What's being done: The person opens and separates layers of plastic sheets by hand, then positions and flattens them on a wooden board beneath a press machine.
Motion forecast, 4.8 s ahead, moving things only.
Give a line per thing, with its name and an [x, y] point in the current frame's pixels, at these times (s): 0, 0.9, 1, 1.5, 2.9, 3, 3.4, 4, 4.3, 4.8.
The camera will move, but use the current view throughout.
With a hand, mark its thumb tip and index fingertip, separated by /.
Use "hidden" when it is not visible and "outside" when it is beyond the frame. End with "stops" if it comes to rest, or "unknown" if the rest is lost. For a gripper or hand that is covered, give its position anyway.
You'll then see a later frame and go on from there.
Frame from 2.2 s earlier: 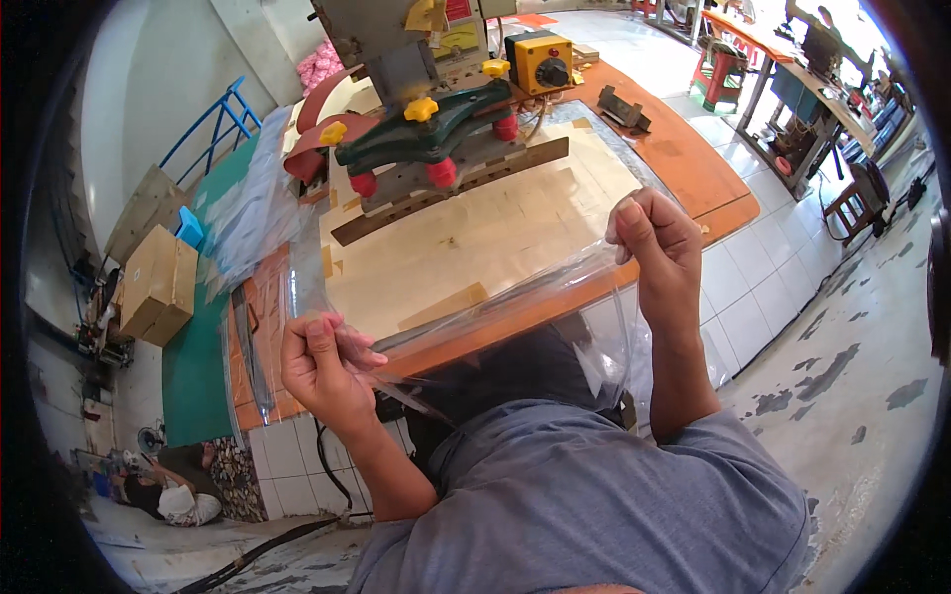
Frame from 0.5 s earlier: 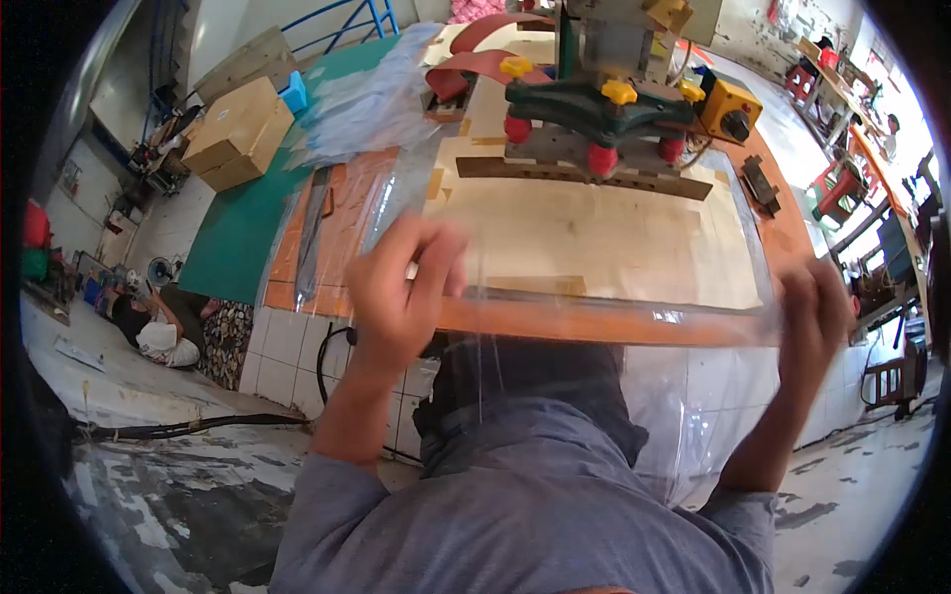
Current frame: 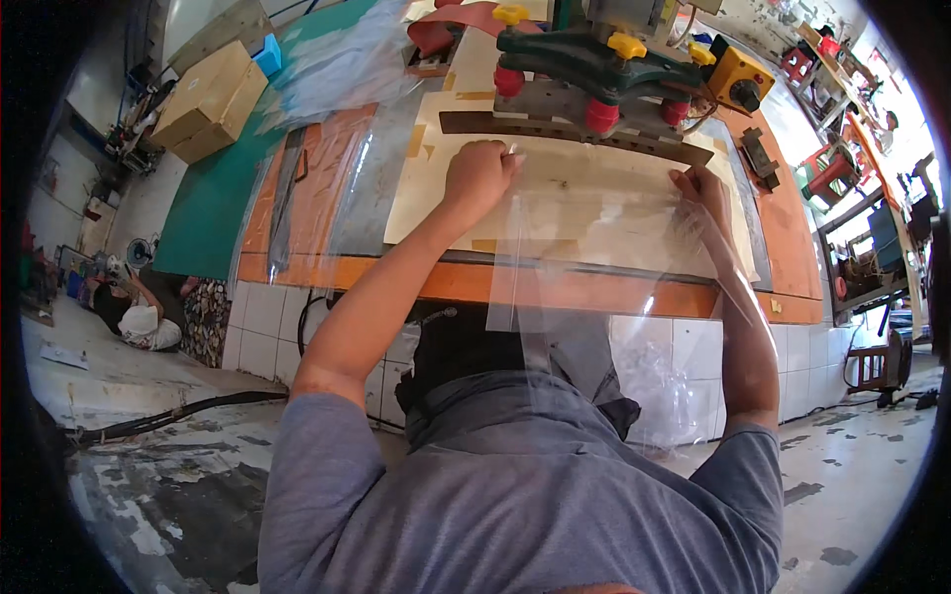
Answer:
left hand: [519, 157]/[500, 168] [521, 153]/[494, 163] [517, 153]/[493, 165] [524, 153]/[496, 164] [490, 166]/[468, 177] [488, 167]/[468, 174] [480, 174]/[464, 172] [478, 169]/[468, 166] [497, 167]/[475, 180] [518, 162]/[491, 178]
right hand: [674, 173]/[684, 185] [669, 169]/[684, 181] [667, 171]/[683, 181] [674, 172]/[683, 167] [672, 198]/[671, 185] [672, 199]/[670, 185] [670, 198]/[670, 182] [673, 198]/[672, 184] [679, 195]/[676, 184] [681, 193]/[677, 181]

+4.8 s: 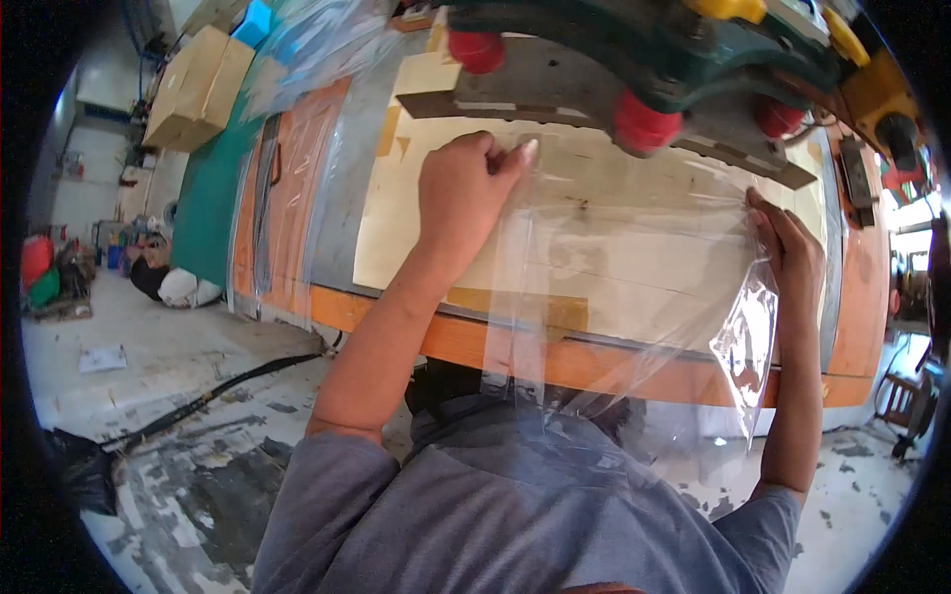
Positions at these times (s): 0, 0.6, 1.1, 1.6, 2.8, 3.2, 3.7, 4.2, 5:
left hand: [531, 152]/[495, 172] [539, 153]/[497, 174] [530, 148]/[494, 171] [522, 212]/[556, 185] [512, 263]/[523, 218] [511, 267]/[523, 223] stops
right hand: [756, 217]/[753, 196] [763, 212]/[761, 193] [755, 216]/[753, 195] [760, 213]/[757, 208] [744, 279]/[737, 241] [741, 280]/[743, 249] stops

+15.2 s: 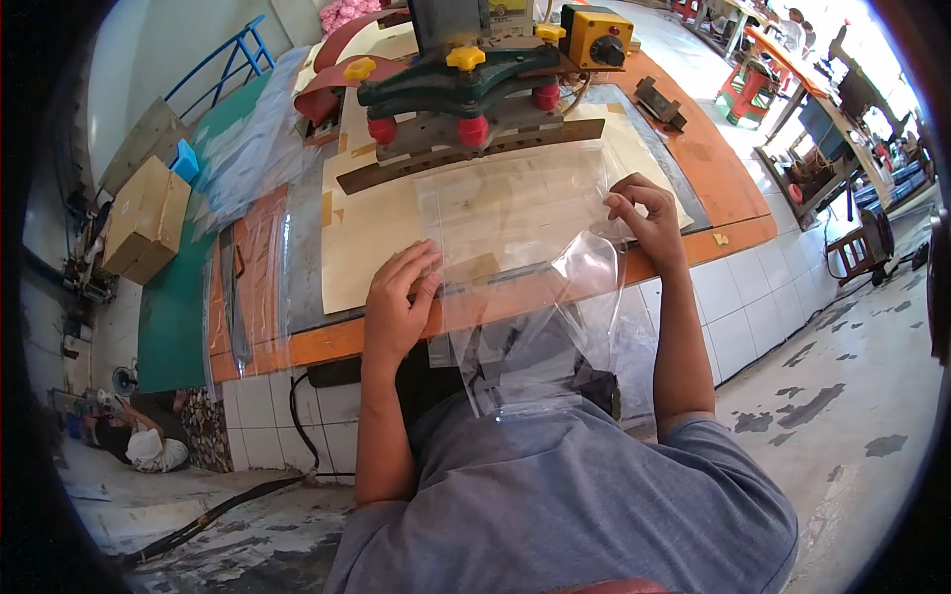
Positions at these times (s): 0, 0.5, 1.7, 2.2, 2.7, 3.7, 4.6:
left hand: [438, 273]/[436, 255] [439, 271]/[430, 240] [449, 281]/[443, 248] [473, 313]/[472, 268] [437, 273]/[456, 250] [414, 256]/[437, 221] [453, 278]/[444, 238]
right hand: [609, 200]/[615, 214] [617, 195]/[620, 215] [621, 192]/[627, 214] [621, 190]/[629, 213] [620, 188]/[630, 213] [612, 193]/[624, 216] [613, 199]/[626, 175]

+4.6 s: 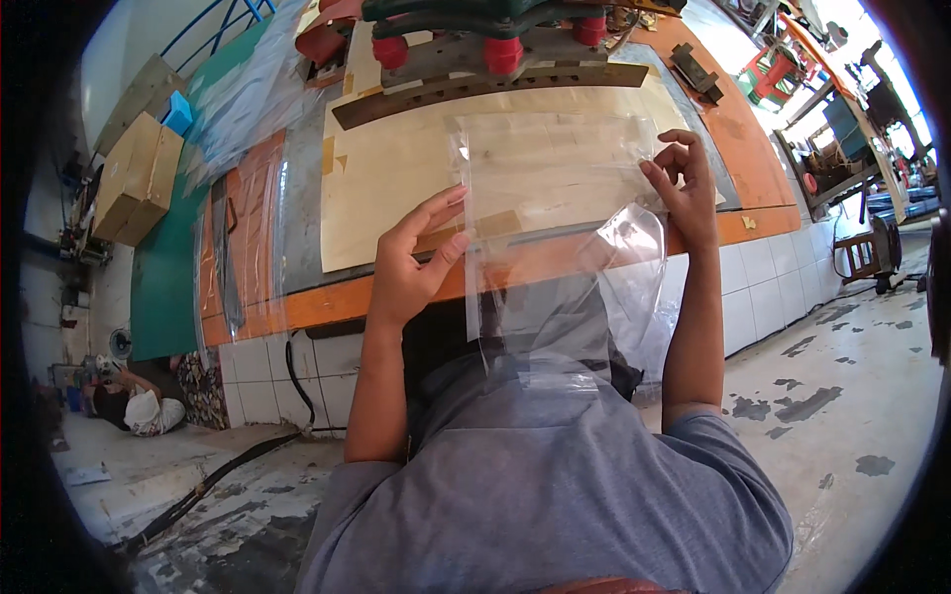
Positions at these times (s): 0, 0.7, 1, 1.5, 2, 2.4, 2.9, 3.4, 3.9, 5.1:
clear plastic sheet: [562, 249] [572, 243] [576, 247] [474, 286] [438, 308] [452, 303] [458, 310] [442, 318] [441, 318] [478, 280]
left hand: [470, 237]/[461, 192] [430, 225]/[445, 186] [390, 198]/[438, 186] [316, 247]/[435, 171] [285, 244]/[451, 159] [257, 256]/[438, 166] [278, 261]/[500, 156] [266, 276]/[481, 167] [264, 274]/[481, 170] [349, 229]/[374, 200]
right hand: [645, 166]/[661, 142] [665, 171]/[686, 144] [675, 173]/[696, 148] [633, 212]/[668, 168] [615, 219]/[647, 177] [631, 226]/[659, 190] [643, 185]/[666, 133] [582, 173]/[526, 142] [572, 195]/[530, 140] [562, 179]/[543, 139]

